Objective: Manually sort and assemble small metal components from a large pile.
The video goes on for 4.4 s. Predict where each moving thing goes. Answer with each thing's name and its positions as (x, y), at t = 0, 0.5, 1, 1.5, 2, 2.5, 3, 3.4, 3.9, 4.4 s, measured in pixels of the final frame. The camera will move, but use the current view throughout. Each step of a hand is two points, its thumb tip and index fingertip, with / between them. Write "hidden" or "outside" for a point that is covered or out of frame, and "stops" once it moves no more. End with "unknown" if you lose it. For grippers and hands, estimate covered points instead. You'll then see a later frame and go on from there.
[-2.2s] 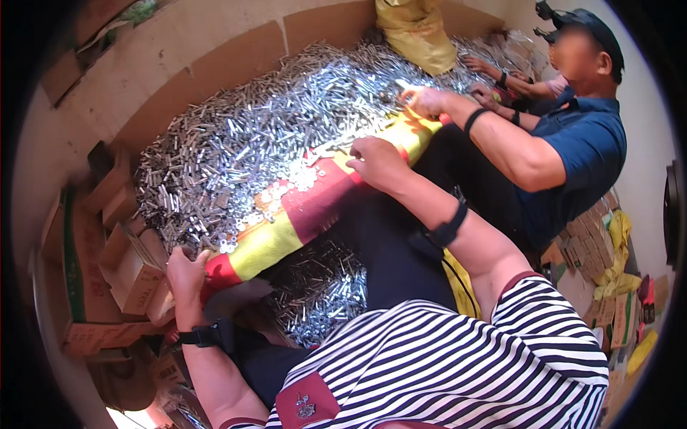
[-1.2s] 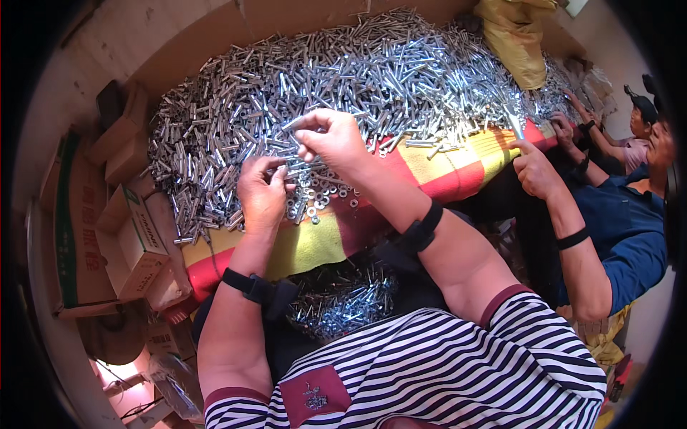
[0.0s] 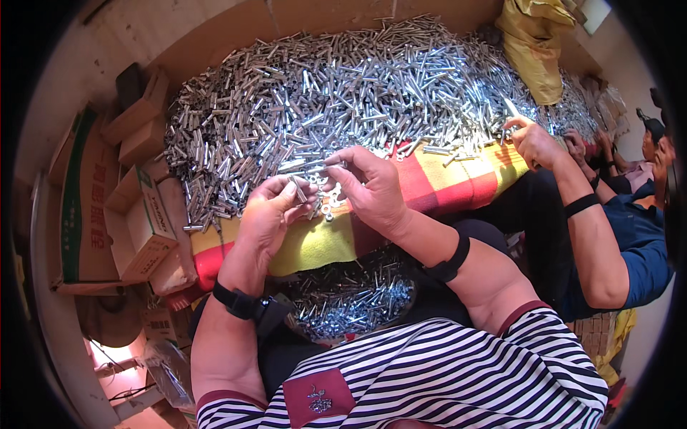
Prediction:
bunch of metal anchor sleeves and bolts: (296, 190) (305, 191) (314, 197) (260, 178) (272, 171) (292, 177) (297, 189) (288, 173) (280, 171) (295, 193)
small silver bolt: (317, 164) (333, 166) (327, 187) hidden hidden hidden hidden hidden hidden hidden
small silver bolt: hidden hidden hidden hidden (325, 147) (315, 169) (322, 170) hidden hidden hidden
left hand: (291, 180)/(304, 181) (301, 178)/(313, 183) (318, 189)/(321, 192) (265, 159)/(265, 168) (283, 170)/(281, 170) (289, 168)/(294, 171) (289, 182)/(300, 182) (296, 180)/(290, 173) (279, 169)/(282, 170) (295, 181)/(301, 177)
right hand: (333, 171)/(332, 164) (343, 163)/(342, 163) (333, 185)/(337, 196) (331, 171)/(333, 170) (326, 160)/(334, 153) (334, 174)/(334, 163) (336, 175)/(339, 163) (342, 159)/(341, 155) (326, 178)/(326, 170) (318, 163)/(324, 158)

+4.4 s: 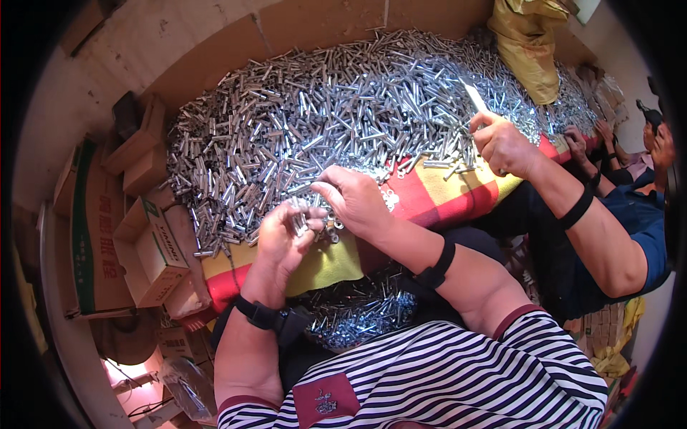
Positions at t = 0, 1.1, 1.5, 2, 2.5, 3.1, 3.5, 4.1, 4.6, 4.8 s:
bunch of metal anchor sleeves and bolts: (298, 219) (301, 219) (270, 182) (296, 187) (293, 190) (288, 191) (296, 197) (295, 196) (309, 215) (303, 209)
small silver bolt: (301, 188) (305, 202) hidden hidden hidden hidden hidden hidden hidden hidden
small silver bolt: hidden hidden hidden hidden (329, 183) (313, 192) hidden hidden hidden hidden
left hand: (298, 207)/(303, 203) (294, 197)/(300, 204) (292, 181)/(290, 178) (310, 187)/(305, 187) (293, 177)/(296, 184) (302, 183)/(307, 185) (315, 191)/(317, 191) (312, 191)/(311, 191) (301, 188)/(307, 203) (297, 183)/(302, 195)
right hand: (319, 189)/(324, 184) (313, 218)/(305, 188) (323, 204)/(322, 201) (360, 185)/(360, 179) (338, 183)/(342, 177) (330, 188)/(336, 184) (344, 169)/(343, 165) (349, 165)/(347, 164) (321, 209)/(330, 212) (352, 188)/(355, 187)

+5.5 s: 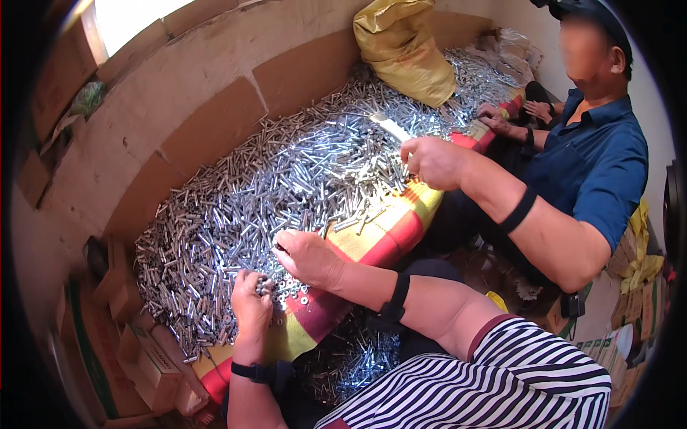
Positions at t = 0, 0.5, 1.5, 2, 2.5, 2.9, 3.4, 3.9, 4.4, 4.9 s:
bunch of metal anchor sleeves and bolts: (263, 285) (240, 302) (234, 319) (228, 319) (225, 320) (227, 322) (231, 311) (249, 318) (227, 322) (241, 312)
small silver bolt: hidden hidden hidden hidden hidden hidden (246, 312) (258, 320) hidden hidden
left hand: (268, 285)/(265, 280) (244, 295)/(247, 292) (228, 311)/(230, 309) (208, 306)/(221, 309) (202, 305)/(219, 309) (205, 312)/(216, 314) (220, 306)/(227, 309) (241, 306)/(247, 313) (243, 313)/(242, 315) (253, 308)/(252, 312)
right hand: (276, 252)/(282, 248) (262, 268)/(268, 263) (237, 295)/(242, 287) (231, 309)/(235, 301) (232, 309)/(235, 300) (236, 310)/(236, 302) (263, 312)/(259, 308) (271, 333)/(278, 324) (297, 263)/(296, 259) (265, 285)/(262, 280)

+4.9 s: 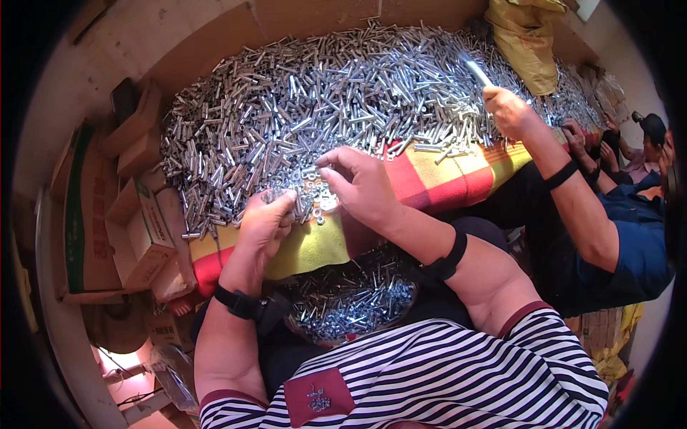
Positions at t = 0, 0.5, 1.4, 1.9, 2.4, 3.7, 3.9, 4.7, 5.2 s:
bunch of metal anchor sleeves and bolts: (276, 196) (290, 200) (269, 200) (276, 209) (264, 215) (273, 199) (271, 201) (240, 212) (254, 210)
small silver bolt: hidden hidden hidden hidden hidden (303, 193) (312, 171) hidden hidden
left hand: (293, 196)/(289, 200) (301, 199)/(308, 193) (292, 198)/(287, 202) (279, 191)/(279, 197) (259, 196)/(267, 196) (288, 196)/(288, 195) (286, 200)/(285, 197) (242, 200)/(241, 202) (261, 215)/(252, 202)
right hand: (326, 172)/(325, 165) (327, 160)/(329, 166) (349, 186)/(350, 183) (316, 189)/(316, 186) (318, 166)/(312, 151) (308, 186)/(309, 195) (317, 168)/(315, 176) (358, 144)/(359, 138) (311, 170)/(314, 169)

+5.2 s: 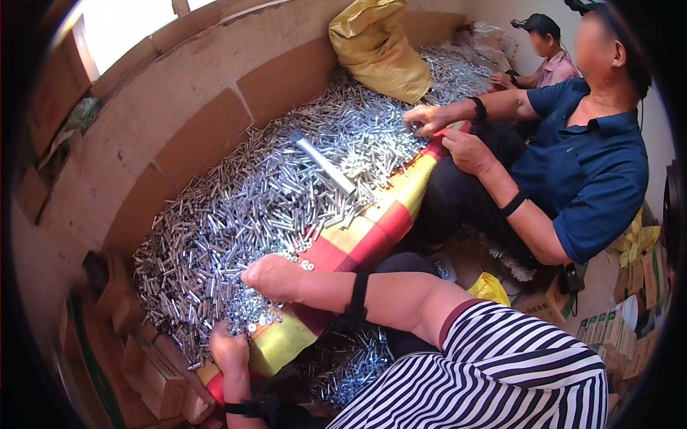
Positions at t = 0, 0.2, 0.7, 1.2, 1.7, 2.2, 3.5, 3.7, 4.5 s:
bunch of metal anchor sleeves and bolts: (233, 329) (234, 323) (224, 333) (224, 304) (231, 320) (234, 329) (239, 318) (241, 322) (222, 325)
small silver bolt: hidden hidden hidden hidden hidden hidden (251, 297) (262, 314) hidden
left hand: (240, 331)/(228, 324) (242, 325)/(233, 319) (237, 334)/(225, 327) (234, 297)/(228, 295) (227, 306)/(231, 306) (228, 314)/(231, 316) (251, 311)/(247, 310) (254, 317)/(251, 315) (236, 319)/(232, 319)
right hand: (256, 283)/(258, 281) (235, 286)/(244, 277) (249, 279)/(255, 271) (243, 269)/(243, 264) (242, 277)/(244, 271) (242, 288)/(238, 286) (261, 294)/(274, 302) (266, 306)/(278, 311) (263, 288)/(257, 284)

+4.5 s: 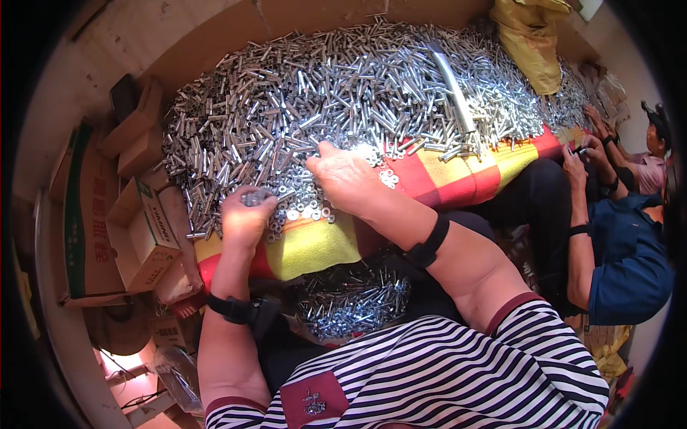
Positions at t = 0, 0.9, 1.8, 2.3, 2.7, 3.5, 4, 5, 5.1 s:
bunch of metal anchor sleeves and bolts: (254, 198) (286, 197) (265, 172) (278, 169) (299, 195) (294, 195) (291, 195) (246, 193) (243, 197)
small silver bolt: hidden hidden hidden (315, 170) (308, 189) hidden hidden hidden hidden
left hand: (275, 197)/(269, 196) (309, 198)/(303, 191) (278, 159)/(277, 164) (288, 156)/(284, 160) (300, 174)/(303, 177) (275, 173)/(267, 166) (295, 177)/(297, 179) (240, 167)/(251, 167) (235, 170)/(244, 167)
right hand: (325, 177)/(321, 169) (337, 155)/(336, 163) (334, 181)/(333, 181) (329, 181)/(332, 176) (315, 179)/(319, 171) (332, 145)/(336, 143) (336, 121)/(338, 127) (260, 199)/(268, 165) (254, 218)/(253, 167)

